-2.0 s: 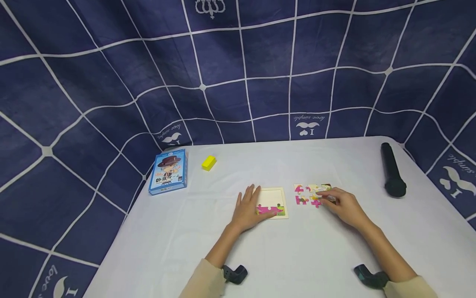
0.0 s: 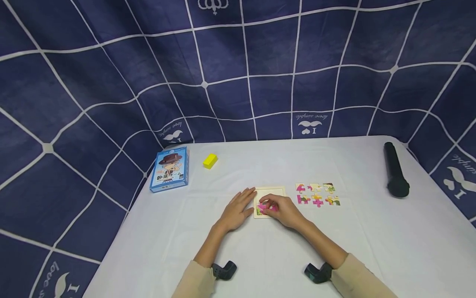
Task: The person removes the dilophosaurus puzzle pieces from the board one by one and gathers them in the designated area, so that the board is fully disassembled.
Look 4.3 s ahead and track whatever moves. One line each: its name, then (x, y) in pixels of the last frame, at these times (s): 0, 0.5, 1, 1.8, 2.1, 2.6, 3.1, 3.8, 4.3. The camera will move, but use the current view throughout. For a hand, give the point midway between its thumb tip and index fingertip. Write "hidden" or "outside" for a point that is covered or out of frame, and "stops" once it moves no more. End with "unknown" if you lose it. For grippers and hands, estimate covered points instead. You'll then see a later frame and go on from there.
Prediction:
pink and green corner puzzle piece: (263, 209) (262, 209) (278, 205) (307, 214) (306, 215) hidden hidden hidden hidden
right hand: (259, 210) (260, 209) (277, 203) (308, 214) (306, 215) (295, 212) (274, 210) stops

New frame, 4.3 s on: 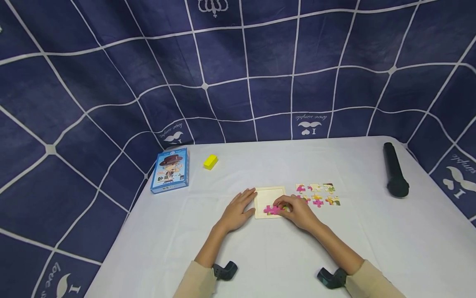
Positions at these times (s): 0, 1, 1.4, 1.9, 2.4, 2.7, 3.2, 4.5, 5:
mostly pink edge puzzle piece: (271, 210) (282, 200) (315, 203) (323, 215) stops
right hand: (274, 211) (286, 202) (321, 204) (329, 215) (328, 216) (327, 217) (312, 208) (280, 212) (279, 209)

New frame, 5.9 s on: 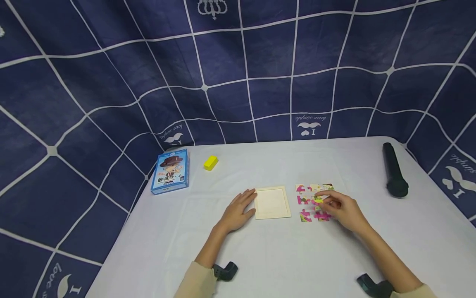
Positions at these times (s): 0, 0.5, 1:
green, yellow and pink corner puzzle piece: (318, 201) (340, 212) (341, 216)
right hand: (318, 204) (342, 212) (341, 216)

